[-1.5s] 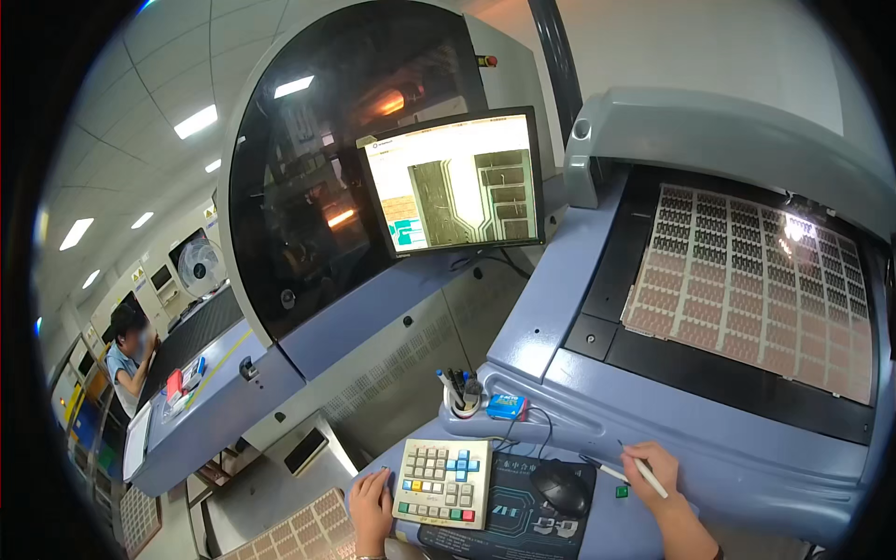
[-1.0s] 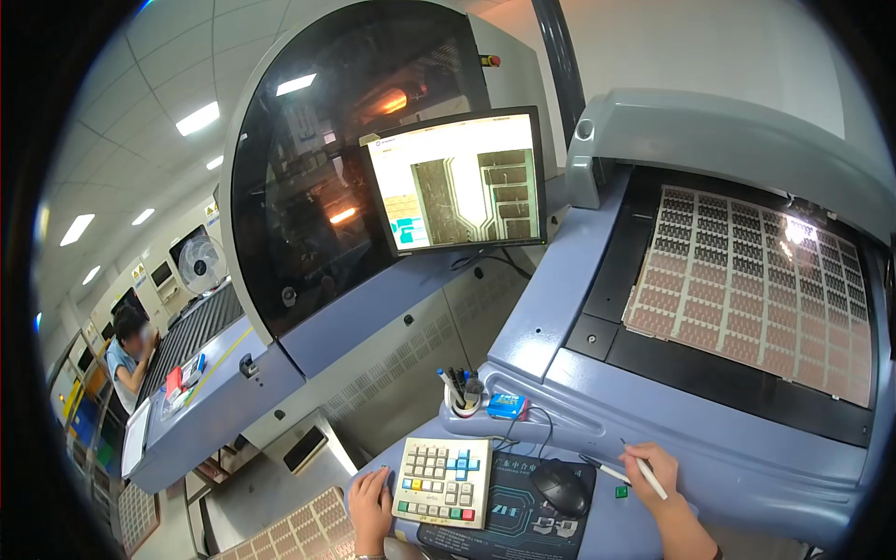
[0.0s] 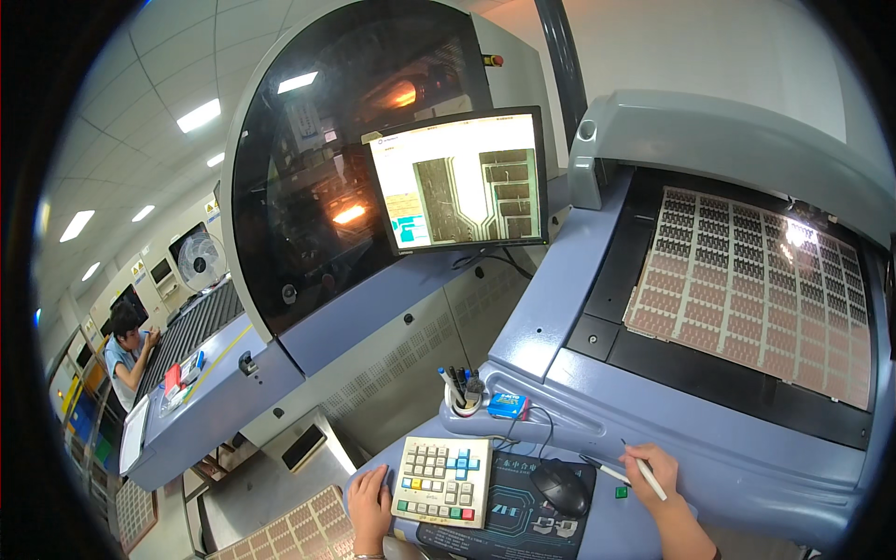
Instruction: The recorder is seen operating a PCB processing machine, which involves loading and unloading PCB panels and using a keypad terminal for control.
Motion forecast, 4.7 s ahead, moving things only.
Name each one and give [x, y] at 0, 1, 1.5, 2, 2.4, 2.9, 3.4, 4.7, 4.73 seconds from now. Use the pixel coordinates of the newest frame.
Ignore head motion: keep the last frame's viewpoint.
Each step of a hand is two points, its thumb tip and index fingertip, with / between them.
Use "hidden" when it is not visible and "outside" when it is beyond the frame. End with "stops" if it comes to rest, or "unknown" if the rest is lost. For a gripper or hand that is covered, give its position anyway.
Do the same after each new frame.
white pen-shaped craft knife: [645, 473] [648, 475] [650, 475] [650, 474] [650, 473] [647, 473] [727, 395] hidden hidden
right hand: [626, 457]/[629, 452] [626, 456]/[629, 451] [640, 451]/[633, 442] [640, 451]/[632, 442] [638, 451]/[631, 443] [632, 452]/[629, 445] [710, 388]/[717, 369] unknown

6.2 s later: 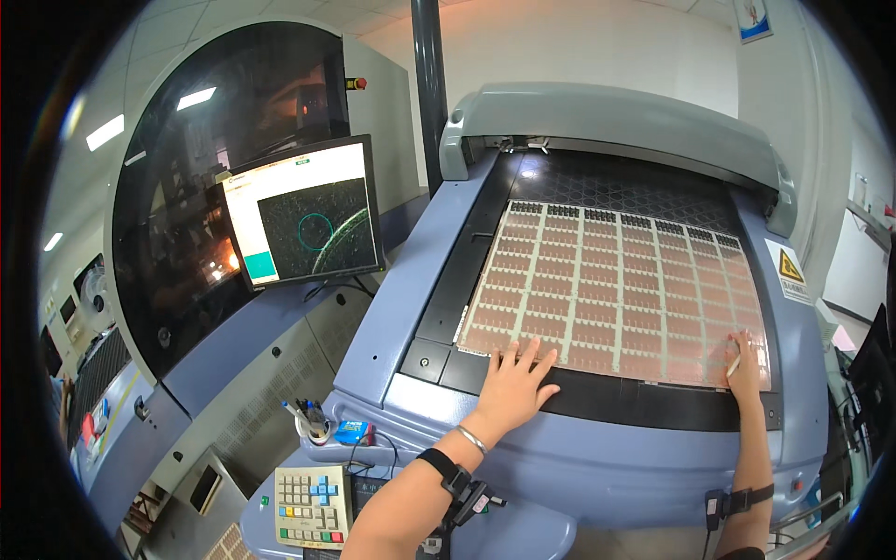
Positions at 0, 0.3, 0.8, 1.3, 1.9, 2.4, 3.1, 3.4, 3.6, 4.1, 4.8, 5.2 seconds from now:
white pen-shaped craft knife: [736, 363] [701, 368] [554, 358] [489, 470] [478, 481] stops
left hand: [553, 388]/[553, 350] [496, 442]/[507, 404] [258, 528]/[252, 511] [280, 510]/[274, 496] stops
right hand: [728, 351]/[731, 337] [689, 364]/[691, 341] [545, 352]/[537, 324] [471, 461]/[455, 437] [462, 469]/[446, 455] [463, 468]/[447, 457] stops

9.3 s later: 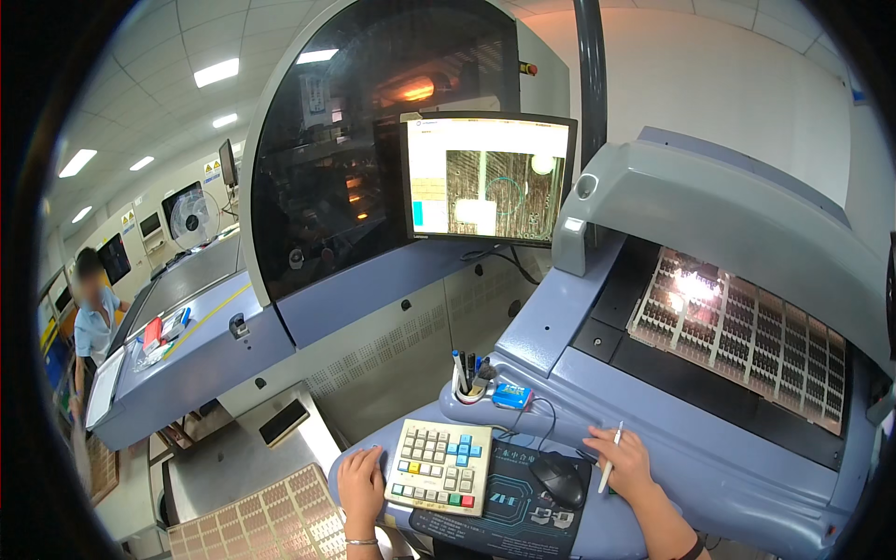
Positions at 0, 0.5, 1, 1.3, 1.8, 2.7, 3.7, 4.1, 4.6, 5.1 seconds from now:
white pen-shaped craft knife: [610, 461] [610, 461] [611, 461] [610, 461] [608, 462] [607, 461] [609, 461] [610, 461] [652, 442] hidden
copper PCB panel: [262, 525] [262, 525] [262, 525] [262, 525] [262, 525] [262, 525] [262, 525] [262, 525] [262, 525] outside
left hand: [375, 467]/[378, 451] [377, 467]/[380, 452] [375, 467]/[379, 452] [375, 466]/[378, 452] [375, 466]/[378, 452] [374, 468]/[376, 450] [375, 469]/[377, 451] [375, 468]/[378, 451] [351, 477]/[351, 458] outside
right hand: [601, 455]/[589, 442] [601, 455]/[589, 442] [600, 456]/[589, 443] [600, 459]/[587, 443] [597, 458]/[586, 444] [597, 459]/[587, 445] [599, 459]/[588, 445] [599, 460]/[588, 444] [649, 428]/[640, 412] [746, 377]/[750, 350]

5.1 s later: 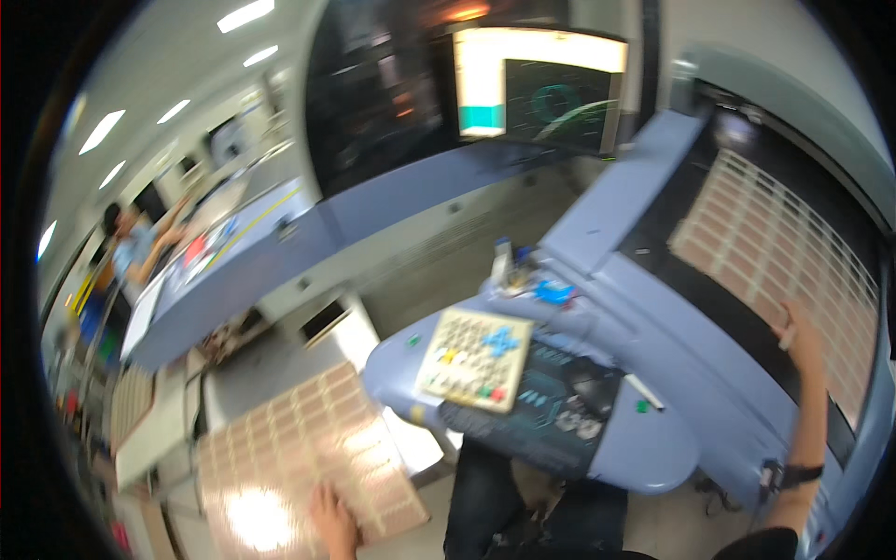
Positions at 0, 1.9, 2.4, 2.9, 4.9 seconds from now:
copper PCB panel: [301, 469] [318, 264] [545, 250] [713, 253] [814, 273]
left hand: [340, 505]/[329, 485] [270, 396]/[281, 379] unknown

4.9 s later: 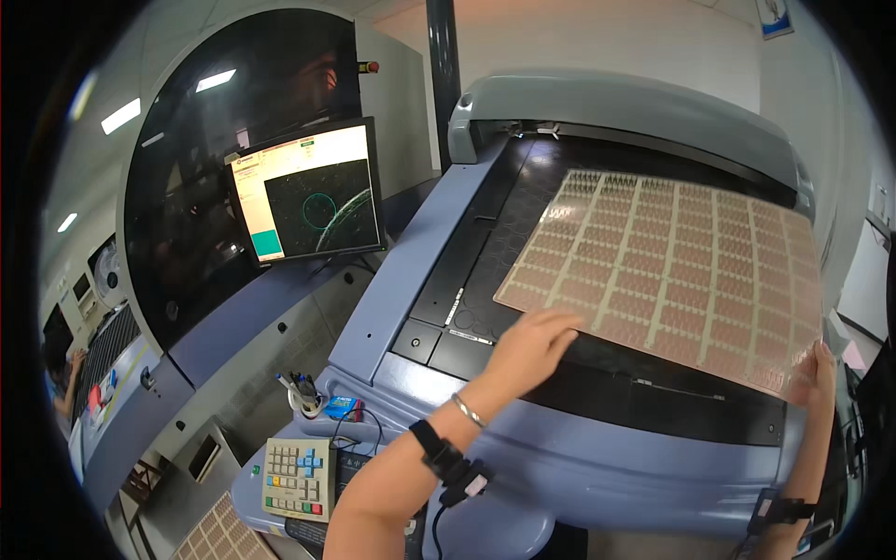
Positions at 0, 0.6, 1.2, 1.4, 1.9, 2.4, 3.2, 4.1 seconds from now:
white pen-shaped craft knife: hidden [755, 344] [683, 354] [621, 331] [585, 386] [483, 495] hidden hidden
copper PCB panel: [669, 269] [627, 279] stops
left hand: [573, 333]/[577, 317] [518, 355]/[520, 328] [409, 452]/[419, 421] [298, 475]/[296, 452] [266, 485]/[265, 471] [272, 486]/[269, 471] [266, 489]/[260, 468] [258, 498]/[249, 471]
right hand: [815, 341]/[810, 340] [756, 333]/[755, 316] [676, 341]/[674, 318] [606, 331]/[606, 307] [567, 366]/[563, 339] [458, 492]/[442, 473] outside [451, 548]/[456, 547]

